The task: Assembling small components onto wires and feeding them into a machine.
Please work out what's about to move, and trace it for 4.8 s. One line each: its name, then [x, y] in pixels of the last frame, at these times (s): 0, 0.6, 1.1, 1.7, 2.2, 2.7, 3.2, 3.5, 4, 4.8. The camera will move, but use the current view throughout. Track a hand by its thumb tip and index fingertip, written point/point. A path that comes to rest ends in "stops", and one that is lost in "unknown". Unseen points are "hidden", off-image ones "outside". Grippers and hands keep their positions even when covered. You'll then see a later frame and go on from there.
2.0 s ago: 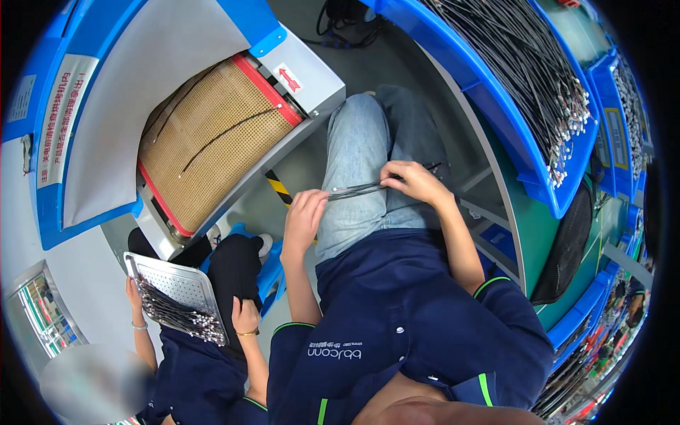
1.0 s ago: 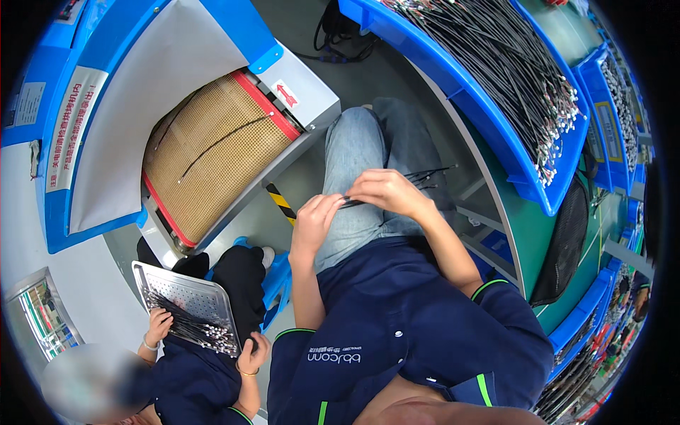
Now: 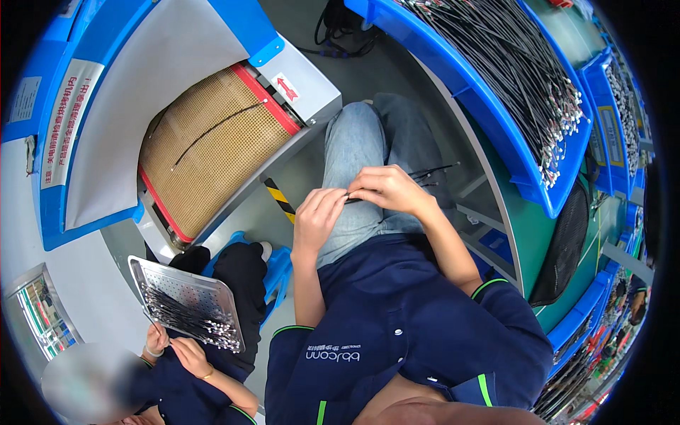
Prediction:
small bundle of black wires: [419, 178] [420, 179] [368, 196] [368, 196] [368, 196] [368, 196] [368, 196] [365, 195] [366, 201] [370, 201]
black wire with metal connectors: hidden hidden [346, 182] [345, 186] [329, 183] [218, 147] [215, 126] stops
left hand: [343, 196]/[341, 189] [343, 199]/[341, 195] [292, 208]/[290, 205] [288, 218]/[285, 213] [265, 213]/[262, 209] [150, 198]/[149, 196] [133, 198]/[128, 195] [143, 204]/[138, 199] [325, 217]/[322, 202] [351, 203]/[348, 198]
right hand: [355, 195]/[353, 190] [362, 194]/[360, 189] [428, 171]/[429, 164] [435, 173]/[435, 169] [414, 172]/[416, 167] [249, 131]/[253, 123] [250, 163]/[243, 148] [364, 224]/[363, 212] [387, 207]/[387, 201] [394, 193]/[387, 186]

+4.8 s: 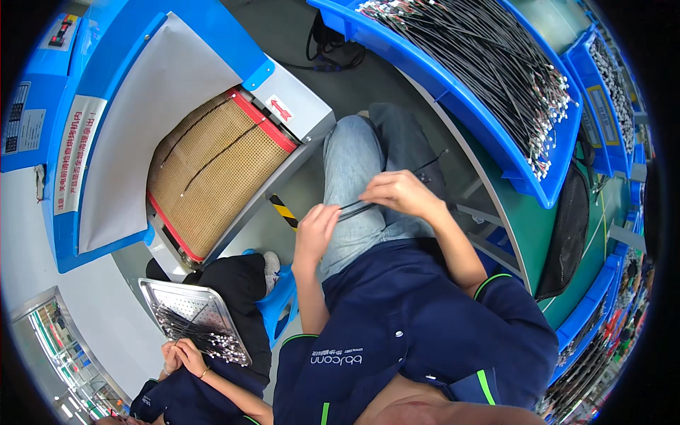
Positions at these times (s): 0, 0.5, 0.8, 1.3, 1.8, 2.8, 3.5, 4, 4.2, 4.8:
black wire with metal connectors: hidden hidden hidden hidden hidden [341, 190] [335, 191] [333, 197] [335, 194] [328, 203]
left hand: [336, 212]/[334, 208] [345, 209]/[344, 205] [342, 209]/[338, 202] [342, 206]/[340, 201] [342, 208]/[340, 203] [295, 216]/[292, 213] [285, 219]/[281, 216] [279, 222]/[276, 220] [283, 223]/[280, 221] [273, 230]/[270, 226]
right hand: [374, 200]/[366, 194] [368, 201]/[365, 195] [361, 203]/[357, 196] [356, 205]/[353, 199] [358, 204]/[357, 198] [404, 173]/[402, 167] [403, 173]/[399, 165] [403, 176]/[403, 168] [406, 176]/[406, 169] [405, 186]/[404, 182]

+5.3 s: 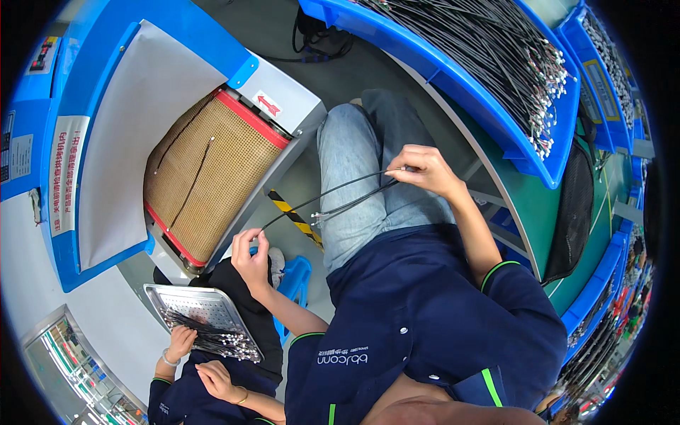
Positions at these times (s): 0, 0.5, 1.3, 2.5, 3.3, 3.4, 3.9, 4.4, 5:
small bundle of black wires: [365, 197] [365, 197] [365, 197] [388, 188] [386, 181] [386, 181] [386, 181] [367, 188] [365, 191]
black wire with metal connectors: [322, 194] [306, 193] [207, 161] stops
left hand: [261, 232]/[256, 230] [239, 230]/[234, 228] [168, 231]/[157, 229] [355, 205]/[352, 199] [339, 364]/[389, 327] [328, 371]/[389, 344] [308, 371]/[395, 352] [314, 361]/[391, 349] [311, 280]/[303, 256]
right hand: [390, 174]/[390, 169] [364, 178]/[365, 173] [202, 208]/[195, 195] [480, 362]/[457, 318] [427, 165]/[405, 203] [428, 162]/[406, 201] [419, 159]/[399, 197] [383, 170]/[382, 167] [383, 185]/[381, 180]

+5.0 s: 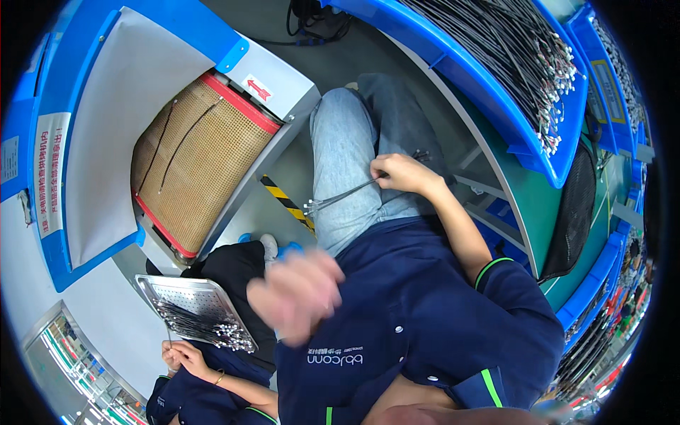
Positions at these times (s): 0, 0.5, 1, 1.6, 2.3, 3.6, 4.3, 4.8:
black wire with metal connectors: hidden [344, 181] [343, 182] [342, 189] [343, 184] [325, 169] [323, 184] [324, 185]
left hand: [296, 307]/[286, 282] [312, 202]/[312, 196] [344, 202]/[338, 192] [354, 205]/[346, 197] [346, 197]/[345, 192] [268, 215]/[264, 213] [262, 228]/[259, 228] [263, 229]/[260, 228]
right hand: [383, 178]/[382, 174] [384, 173]/[380, 165] [369, 191]/[367, 184] [367, 198]/[365, 190] [372, 194]/[370, 186] [432, 156]/[428, 147] [421, 167]/[423, 160] [423, 167]/[423, 161]

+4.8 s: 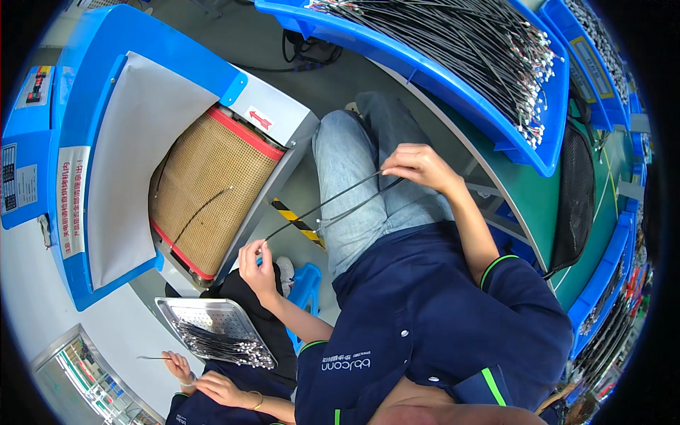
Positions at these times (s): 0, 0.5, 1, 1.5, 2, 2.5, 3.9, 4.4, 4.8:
small bundle of black wires: [370, 199] [370, 199] [370, 199] [370, 199] [355, 311] [365, 329] hidden hidden hidden
black wire with metal connectors: [323, 203] [320, 204] [254, 192] [197, 178] stops
left hand: [263, 241]/[260, 240] [253, 241]/[248, 240] [185, 247]/[184, 246] [181, 276]/[168, 266] [325, 324]/[318, 315] [335, 342]/[331, 336] [341, 277]/[338, 261] [265, 307]/[252, 293] [294, 296]/[295, 289]
right hand: [387, 173]/[386, 168] [368, 178]/[369, 174] [255, 188]/[255, 182] [215, 221]/[209, 213] [369, 305]/[366, 295] [378, 325]/[376, 317] unknown

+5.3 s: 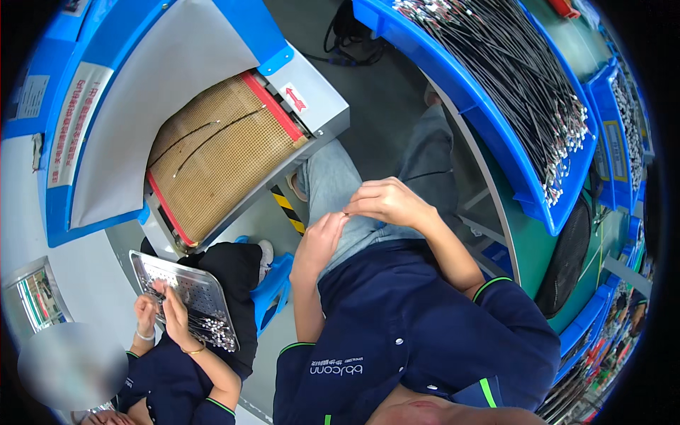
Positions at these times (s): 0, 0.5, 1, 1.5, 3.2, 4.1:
black wire with metal connectors: [348, 215] [348, 202] [347, 198] [351, 201] [345, 197] [184, 179]
left hand: [344, 221]/[340, 216] [344, 206]/[344, 201] [340, 201]/[338, 194] [341, 205]/[339, 200] [280, 231]/[277, 227] [152, 225]/[151, 224]
right hand: [358, 214]/[352, 207] [354, 199]/[352, 192] [353, 197]/[351, 191] [358, 198]/[356, 192] [416, 178]/[416, 172] [224, 155]/[226, 146]

